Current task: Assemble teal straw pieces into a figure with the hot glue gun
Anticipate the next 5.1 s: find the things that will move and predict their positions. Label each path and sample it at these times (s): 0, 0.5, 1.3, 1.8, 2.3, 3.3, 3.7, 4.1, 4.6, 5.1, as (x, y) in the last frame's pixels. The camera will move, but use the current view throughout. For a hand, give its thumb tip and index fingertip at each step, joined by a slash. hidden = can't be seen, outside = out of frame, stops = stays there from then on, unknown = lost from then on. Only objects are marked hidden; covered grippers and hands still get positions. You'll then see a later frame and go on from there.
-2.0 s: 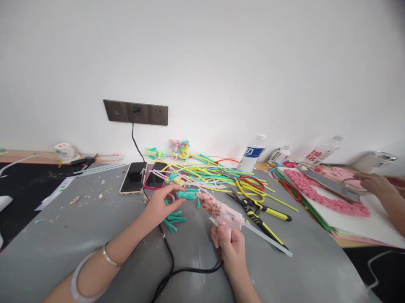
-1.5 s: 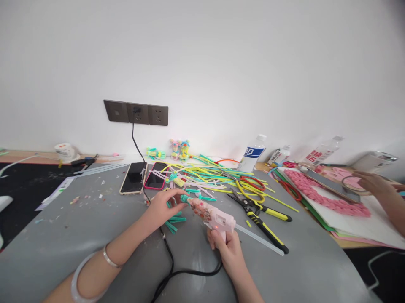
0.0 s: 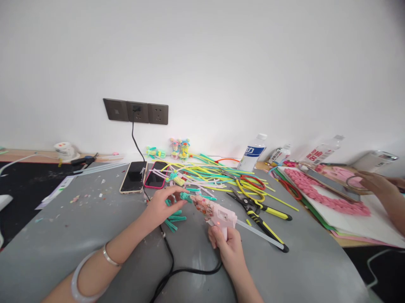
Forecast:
teal pipe-cleaner bundle: (185, 196) (188, 193) (186, 192) (186, 192) (186, 192) (180, 184) stops
short folded teal pipe-cleaner piece: (193, 189) (193, 189) (193, 189) (193, 189) (193, 189) (193, 189) (193, 189) (193, 189) (201, 183) (210, 176)
left hand: (184, 200)/(188, 194) (183, 197)/(187, 191) (183, 196)/(182, 192) (182, 197)/(182, 192) (182, 196)/(183, 192) (176, 188)/(176, 184) stops
right hand: (210, 225)/(213, 243) (214, 226)/(216, 244) (217, 226)/(216, 245) (214, 227)/(215, 242) (213, 225)/(213, 245) (231, 237)/(232, 217) (225, 236)/(225, 220) (241, 211)/(237, 205) (194, 192)/(189, 191) (206, 178)/(212, 181)

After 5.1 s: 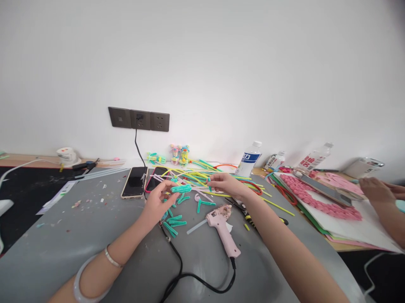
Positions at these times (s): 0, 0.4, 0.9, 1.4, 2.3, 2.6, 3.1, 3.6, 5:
teal pipe-cleaner bundle: (181, 189) (184, 193) (187, 196) (188, 198) (189, 200) (189, 200) (189, 199) (189, 201) (182, 197)
short folded teal pipe-cleaner piece: (209, 181) (220, 194) (214, 195) (203, 194) (198, 193) (194, 194) (209, 188) (218, 194) (231, 209)
left hand: (178, 192)/(177, 189) (182, 196)/(181, 193) (184, 200)/(184, 195) (185, 202)/(184, 197) (187, 203)/(185, 198) (188, 204)/(185, 199) (188, 202)/(184, 197) (187, 202)/(186, 196) (181, 191)/(180, 187)
right hand: (206, 184)/(211, 186) (217, 191)/(217, 188) (211, 192)/(216, 195) (207, 193)/(210, 195) (203, 193)/(201, 194) (199, 195)/(196, 195) (211, 190)/(214, 193) (211, 198)/(214, 191) (221, 208)/(220, 213)

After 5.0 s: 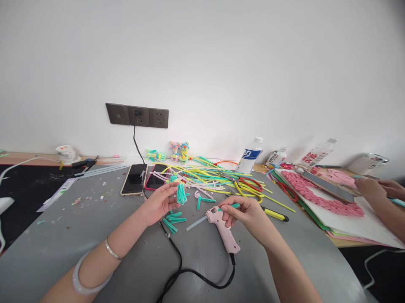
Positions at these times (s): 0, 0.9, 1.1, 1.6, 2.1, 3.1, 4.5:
teal pipe-cleaner bundle: (181, 194) (182, 197) (182, 198) (185, 208) (185, 210) (188, 213) (189, 210)
short folded teal pipe-cleaner piece: (230, 206) (214, 201) (208, 203) (199, 212) (190, 217) hidden hidden
left hand: (180, 188)/(179, 184) (181, 190)/(180, 186) (182, 192)/(182, 187) (187, 198)/(188, 194) (187, 200)/(188, 196) (189, 204)/(188, 200) (187, 204)/(188, 193)
right hand: (220, 205)/(220, 210) (214, 199)/(218, 202) (212, 200)/(212, 202) (203, 207)/(205, 208) (193, 211)/(196, 214) (193, 212)/(196, 210) (192, 207)/(193, 212)

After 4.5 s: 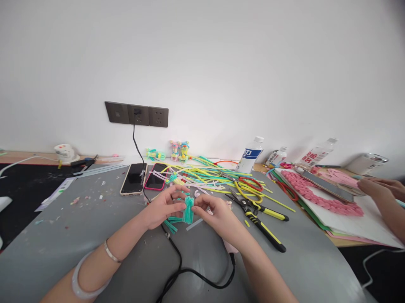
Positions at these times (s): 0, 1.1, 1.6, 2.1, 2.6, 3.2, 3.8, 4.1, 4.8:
teal pipe-cleaner bundle: (189, 210) (189, 202) (188, 202) (189, 203) (193, 202) (194, 203) (193, 205) (194, 205) (188, 206)
left hand: (187, 203)/(188, 193) (189, 206)/(186, 201) (188, 205)/(186, 202) (188, 205)/(185, 191) (189, 206)/(185, 188) (186, 202)/(186, 189) (188, 207)/(188, 194) (189, 207)/(189, 195) (191, 211)/(191, 202)
right hand: (192, 207)/(193, 211) (194, 202)/(193, 205) (194, 201)/(192, 207) (193, 201)/(194, 206) (192, 200)/(190, 203) (192, 206)/(190, 198) (199, 210)/(195, 202) (201, 209)/(197, 203) (195, 214)/(192, 208)

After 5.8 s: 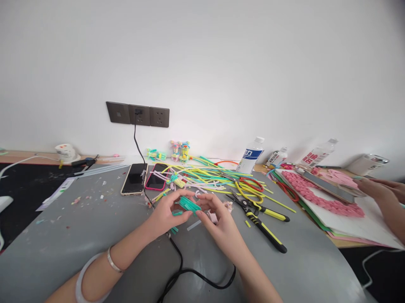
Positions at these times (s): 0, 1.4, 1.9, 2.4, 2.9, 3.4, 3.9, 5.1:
teal pipe-cleaner bundle: (189, 205) (195, 211) (196, 213) (196, 209) (194, 209) (185, 197) (183, 191) (183, 190)
left hand: (191, 212)/(195, 197) (195, 216)/(201, 211) (196, 218)/(202, 215) (196, 217)/(189, 209) (197, 218)/(195, 206) (188, 203)/(191, 194) (180, 195)/(184, 186) (182, 195)/(180, 191)
right hand: (198, 210)/(196, 199) (200, 211)/(195, 200) (197, 212)/(196, 207) (194, 213)/(193, 201) (198, 211)/(202, 206) (187, 204)/(187, 202) (184, 197)/(185, 188) (194, 203)/(193, 186)

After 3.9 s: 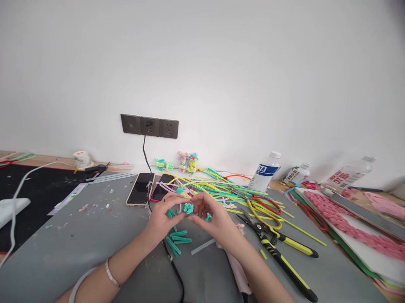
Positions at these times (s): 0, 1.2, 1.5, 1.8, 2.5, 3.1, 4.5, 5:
pink hot glue gun: (235, 264) (235, 264) (235, 264) (234, 248) (225, 235) (223, 235) stops
teal pipe-cleaner bundle: (188, 208) (188, 206) (187, 204) (184, 199) (181, 199) (184, 206) (187, 211) (195, 226)
left hand: (185, 211)/(190, 202) (187, 212)/(186, 207) (187, 210)/(186, 202) (187, 204)/(184, 201) (185, 200)/(184, 199) (189, 208)/(191, 205) (191, 211)/(192, 208) (197, 229)/(198, 222)
right hand: (189, 214)/(191, 204) (200, 223)/(199, 203) (233, 270)/(239, 253) (232, 268)/(241, 238) (227, 255)/(236, 237) stops

